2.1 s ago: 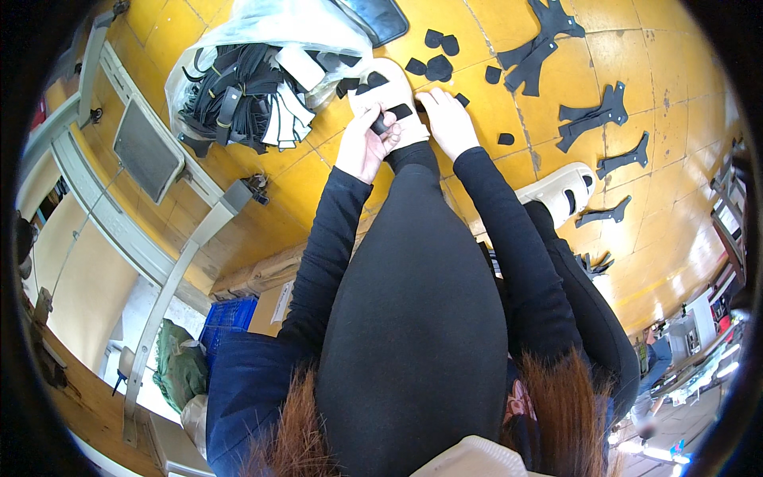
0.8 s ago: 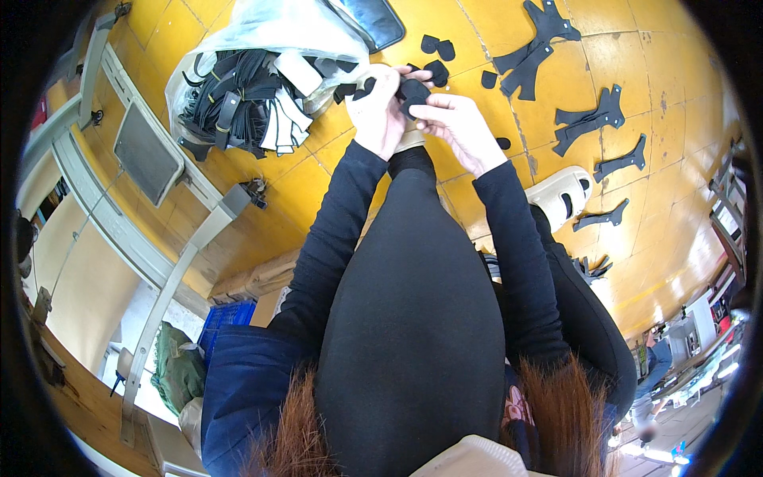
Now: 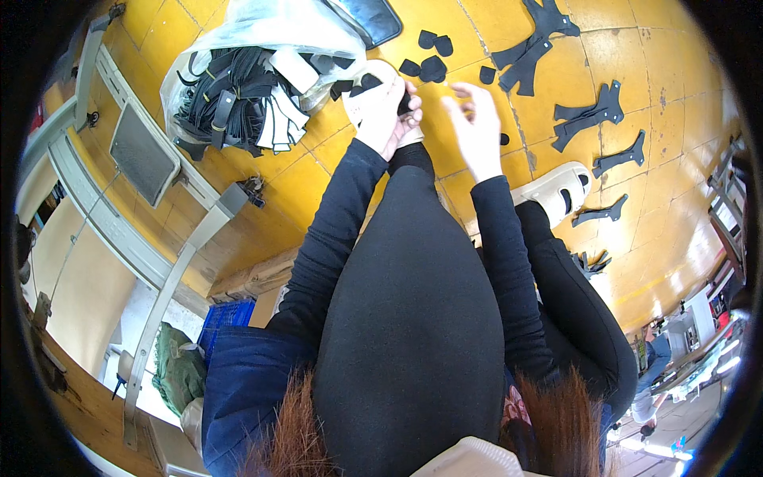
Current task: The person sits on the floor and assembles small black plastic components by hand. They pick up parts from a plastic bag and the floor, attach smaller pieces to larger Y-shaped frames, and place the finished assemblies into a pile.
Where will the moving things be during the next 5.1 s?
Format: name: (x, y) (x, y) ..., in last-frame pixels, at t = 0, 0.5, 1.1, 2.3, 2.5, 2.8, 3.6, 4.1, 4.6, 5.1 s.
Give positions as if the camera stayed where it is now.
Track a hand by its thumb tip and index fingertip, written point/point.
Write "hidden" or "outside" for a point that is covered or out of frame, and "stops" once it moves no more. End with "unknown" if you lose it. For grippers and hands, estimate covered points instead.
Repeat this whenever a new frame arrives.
stack of small black pieces: (404, 104) (383, 100) (391, 102) (422, 97) (413, 100) (395, 96) (352, 88) (390, 85) (404, 96) (361, 92)
small black rounded piece: (433, 67) (433, 67) (433, 67) (433, 67) (433, 67) (433, 67) (439, 64) (415, 80) (415, 83) hidden
left hand: (399, 80)/(410, 89) (377, 76)/(387, 85) (392, 80)/(396, 87) (411, 73)/(427, 78) (402, 75)/(415, 82) (344, 87)/(337, 87) (373, 88)/(372, 80) (404, 81)/(405, 76) (400, 75)/(402, 71) (355, 69)/(363, 67)
right hand: (450, 108)/(460, 93) (497, 131)/(503, 134) (489, 77)/(488, 76) (428, 102)/(430, 83) (423, 96)/(427, 74) (450, 84)/(452, 69) (441, 72)/(441, 64) (423, 85)/(418, 76) (408, 89)/(417, 66) (444, 48)/(441, 27)

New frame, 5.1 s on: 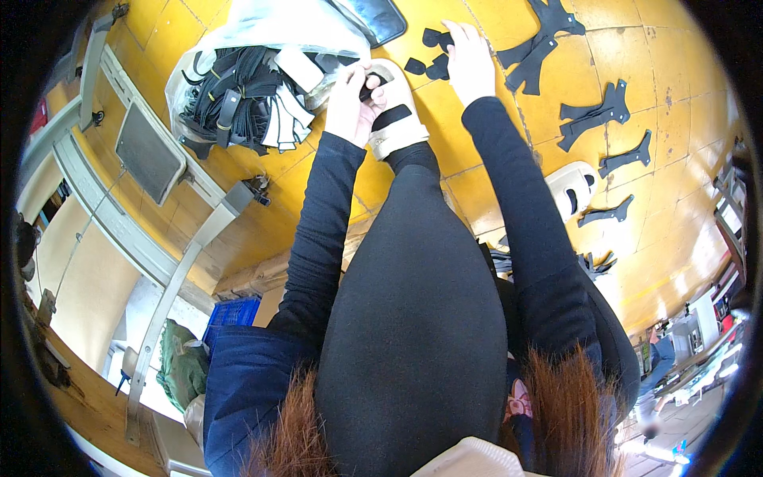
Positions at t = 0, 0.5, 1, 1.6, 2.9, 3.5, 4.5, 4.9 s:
stack of small black pieces: (366, 91) (394, 92) (400, 76) (410, 82) (369, 91) (373, 96) (420, 94) (410, 87)
small black rounded piece: (447, 41) (452, 63) (417, 76) (423, 76) hidden hidden hidden hidden
small black rounded piece: (439, 67) (439, 67) (439, 67) (439, 67) (448, 61) (437, 69) (439, 80) (425, 78)
left hand: (360, 68)/(368, 66) (394, 69)/(399, 68) (384, 64)/(400, 58) (400, 68)/(407, 62) (355, 70)/(370, 68) (374, 76)/(379, 72) (416, 72)/(423, 70) (400, 69)/(406, 68)
right hand: (449, 47)/(446, 25) (451, 68)/(451, 60) (414, 80)/(415, 69) (422, 80)/(425, 75) (453, 67)/(460, 63) (447, 68)/(444, 66) (431, 86)/(431, 79) (423, 88)/(429, 67)

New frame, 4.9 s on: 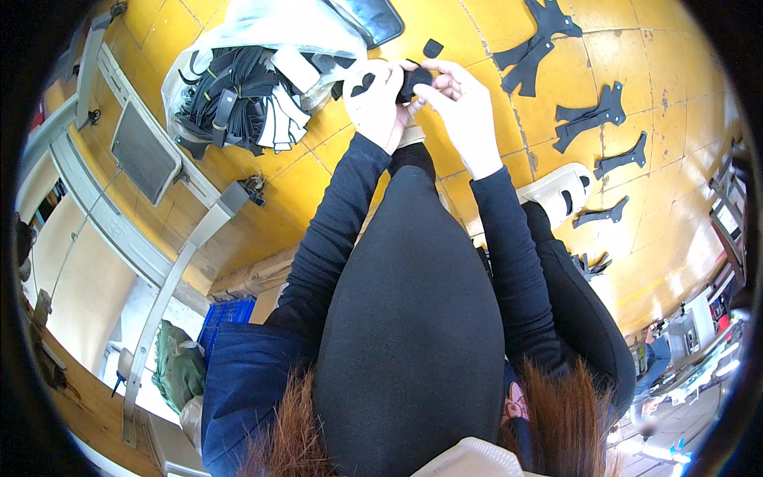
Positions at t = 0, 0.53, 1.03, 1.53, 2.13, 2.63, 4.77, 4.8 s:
stack of small black pieces: (407, 88) (370, 96) (374, 97) (366, 94) (368, 96) (384, 79) (318, 118) (320, 116)
small black rounded piece: (433, 49) (433, 49) (433, 49) (428, 48) (428, 52) (404, 56) hidden hidden
small black rounded piece: (443, 69) (443, 69) (442, 80) (434, 47) (433, 53) (406, 59) hidden hidden
left hand: (397, 70)/(403, 69) (366, 76)/(370, 70) (374, 73)/(377, 69) (366, 72)/(367, 69) (367, 74)/(370, 70) (396, 69)/(389, 62) (330, 106)/(328, 102) (332, 105)/(328, 101)
right hand: (419, 89)/(425, 68) (451, 75)/(454, 56) (446, 80)/(444, 69) (427, 56)/(434, 37) (427, 59)/(432, 48) (414, 60)/(414, 56) (413, 76)/(416, 65) (414, 75)/(416, 66)

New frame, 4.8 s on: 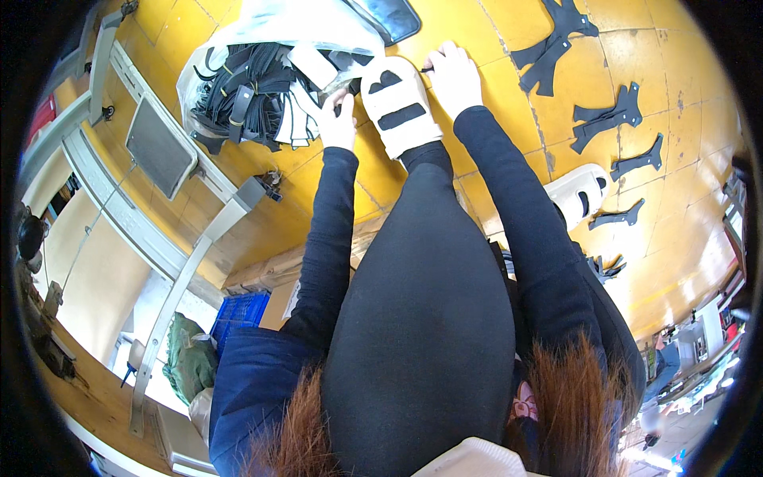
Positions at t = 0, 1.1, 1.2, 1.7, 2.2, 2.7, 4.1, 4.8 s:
stack of small black pieces: (337, 109) (408, 82) (420, 76) (448, 63) (420, 90) (404, 84) (291, 81) (418, 88)
small black rounded piece: (428, 69) (446, 72) (456, 71) hidden hidden hidden hidden hidden
left hand: (349, 98)/(345, 93) (435, 86)/(426, 80) (446, 83)/(434, 78) (472, 62)/(466, 62) (417, 65)/(428, 72) (424, 83)/(419, 77) (309, 63)/(301, 67) (436, 91)/(411, 46)
right hand: (431, 69)/(433, 60) (457, 76)/(454, 69) (470, 73)/(471, 66) (481, 85)/(480, 77) (477, 63)/(484, 47) (476, 72)/(476, 62) (423, 77)/(422, 49) (420, 105)/(405, 62)

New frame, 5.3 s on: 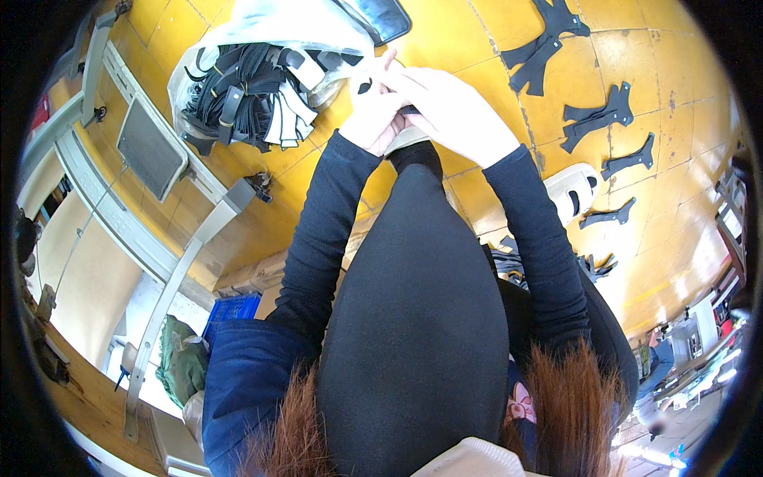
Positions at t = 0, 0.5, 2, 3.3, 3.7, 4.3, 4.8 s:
stack of small black pieces: (407, 111) (399, 111) (400, 120) (394, 99) (419, 108) (416, 102) (404, 106)
left hand: (412, 86)/(393, 51) (408, 125)/(384, 59) (405, 139)/(392, 117) (396, 106)/(393, 89) (394, 97)/(413, 85) (413, 104)/(420, 84) (403, 107)/(420, 87)
right hand: (405, 115)/(384, 76) (403, 134)/(389, 91) (416, 135)/(416, 98) (393, 124)/(389, 79) (407, 124)/(400, 89) (407, 127)/(394, 80) (399, 129)/(380, 75)

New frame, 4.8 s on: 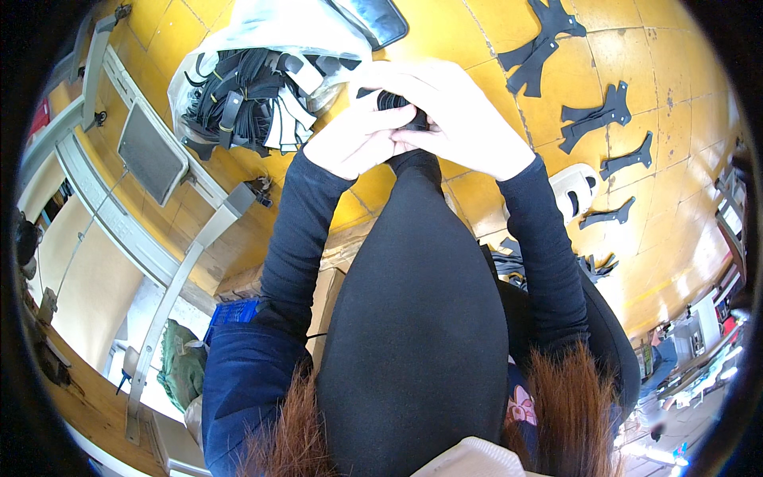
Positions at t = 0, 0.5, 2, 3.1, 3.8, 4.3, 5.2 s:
stack of small black pieces: (402, 110) (407, 109) (387, 84) (391, 85) (393, 89) (397, 87) (399, 87)
left hand: (401, 110)/(418, 90) (403, 103)/(420, 86) (411, 101)/(410, 61) (433, 105)/(410, 53) (438, 118)/(414, 56) (437, 123)/(411, 61) (424, 108)/(405, 59)
right hand: (397, 133)/(378, 79) (404, 128)/(387, 74) (434, 89)/(427, 54) (437, 78)/(426, 62) (431, 86)/(423, 66) (419, 94)/(418, 68) (414, 100)/(417, 75)

